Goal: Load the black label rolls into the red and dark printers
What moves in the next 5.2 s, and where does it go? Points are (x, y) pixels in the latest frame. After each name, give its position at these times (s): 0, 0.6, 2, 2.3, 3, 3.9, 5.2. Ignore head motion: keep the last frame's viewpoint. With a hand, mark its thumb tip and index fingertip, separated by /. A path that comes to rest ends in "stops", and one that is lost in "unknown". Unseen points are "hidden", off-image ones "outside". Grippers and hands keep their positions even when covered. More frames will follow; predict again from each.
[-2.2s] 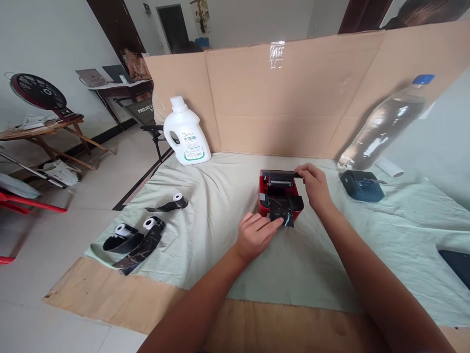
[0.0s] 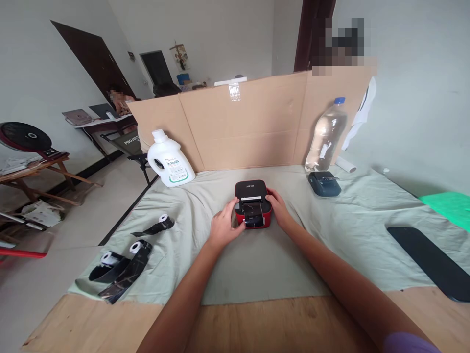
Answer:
red and black label printer: (253, 204) (253, 204) (175, 188) (178, 190) (179, 191) hidden (179, 190)
left hand: (241, 221)/(238, 198) (242, 221)/(238, 201) (173, 202)/(169, 190) (164, 195)/(161, 179) (178, 174)/(175, 185) unknown

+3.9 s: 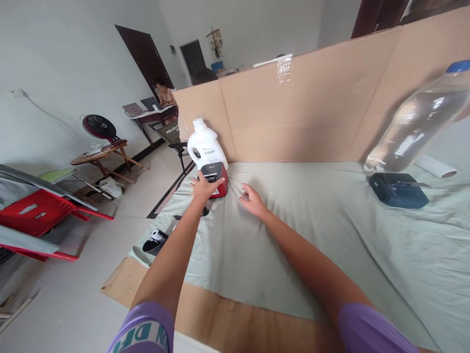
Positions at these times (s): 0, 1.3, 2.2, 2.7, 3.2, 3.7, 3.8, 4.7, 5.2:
small dark blue printer: (398, 190) (398, 190) (397, 191) (398, 188) (298, 201) (296, 204) (294, 204) (294, 207) (294, 207)
right hand: (240, 198)/(240, 184) (242, 195)/(242, 183) (400, 195)/(436, 185) (380, 199)/(419, 194) (290, 212)/(311, 205) (284, 214)/(308, 207) (283, 216)/(309, 208) (288, 222)/(307, 198) (288, 223)/(307, 198)

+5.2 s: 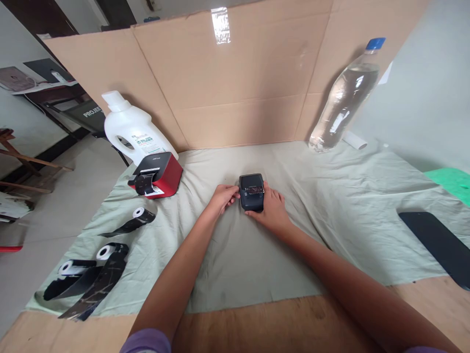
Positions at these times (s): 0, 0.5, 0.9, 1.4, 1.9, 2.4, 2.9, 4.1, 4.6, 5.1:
black label roll with white core: (139, 218) (139, 218) (139, 218) (139, 218) (139, 218) (139, 218) (139, 218) (168, 193) (261, 201) (251, 189)
thin black label roll: hidden hidden hidden hidden (253, 179) (254, 182) (158, 223) (155, 232) stops
left hand: (241, 189)/(238, 192) (241, 189)/(237, 194) (241, 188)/(243, 190) (239, 186)/(242, 181) (244, 177)/(246, 174) (251, 188)/(253, 186) (164, 225)/(156, 223) (155, 191)/(148, 176) (264, 191)/(257, 176) (248, 181)/(244, 168)
right hand: (246, 210)/(263, 181) (247, 209)/(262, 181) (247, 209)/(262, 181) (248, 210)/(262, 182) (248, 210)/(261, 182) (247, 210)/(263, 181) (248, 208)/(262, 180) (246, 210)/(261, 181) (265, 179)/(258, 160) (256, 177)/(249, 174)

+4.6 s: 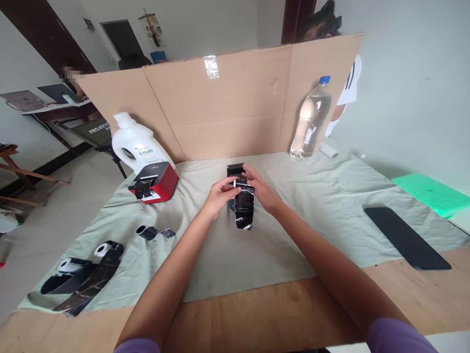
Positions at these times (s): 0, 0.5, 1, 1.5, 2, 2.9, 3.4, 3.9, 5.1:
small dark blue printer: (234, 176) (234, 176) (228, 182) (229, 182) (231, 181) (232, 189) (234, 191) (235, 194) (304, 168)
black label roll with white core: (244, 199) (238, 192) (242, 194) (241, 194) (239, 190) hidden hidden hidden hidden
left hand: (244, 188)/(240, 179) (235, 184)/(231, 174) (235, 191)/(232, 181) (234, 192)/(236, 187) (239, 205)/(248, 200) (241, 209)/(248, 205) (240, 210)/(247, 205) (244, 211)/(228, 188) (300, 181)/(289, 164)
right hand: (246, 180)/(241, 165) (241, 181)/(235, 178) (243, 184)/(238, 179) (242, 183)/(237, 182) (242, 174)/(244, 165) (238, 187)/(238, 179) (237, 186)/(240, 177) (239, 185)/(242, 185) (316, 152)/(306, 161)

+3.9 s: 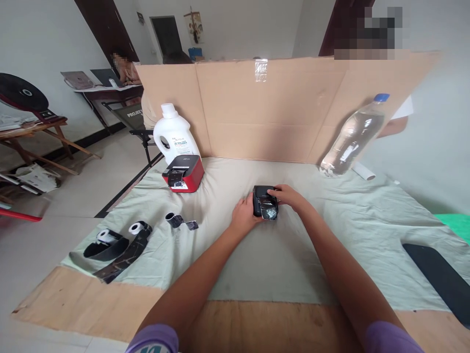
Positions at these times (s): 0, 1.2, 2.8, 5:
red and black label printer: (184, 174) (184, 174) hidden (262, 195)
small dark blue printer: (265, 201) (339, 188) stops
left hand: (267, 219)/(254, 192) (331, 200)/(321, 179) unknown
right hand: (267, 192)/(268, 192) (358, 173)/(342, 180) unknown

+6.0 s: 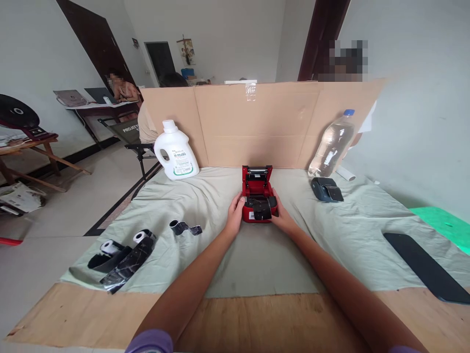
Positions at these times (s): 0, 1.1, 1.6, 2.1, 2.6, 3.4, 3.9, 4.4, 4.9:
black label roll with white core: (259, 205) (238, 189) (176, 192) (176, 201) stops
thin black label roll: (181, 227) (181, 227) (181, 227) (181, 226) (208, 202) (257, 199) (258, 199) hidden hidden
right hand: (266, 212)/(270, 189) (239, 177)/(240, 180) (179, 194)/(178, 189) (169, 217)/(167, 211) (210, 194)/(214, 190) (258, 189)/(254, 190) (269, 167)/(268, 169) (270, 192)/(269, 179) (271, 192)/(268, 181)

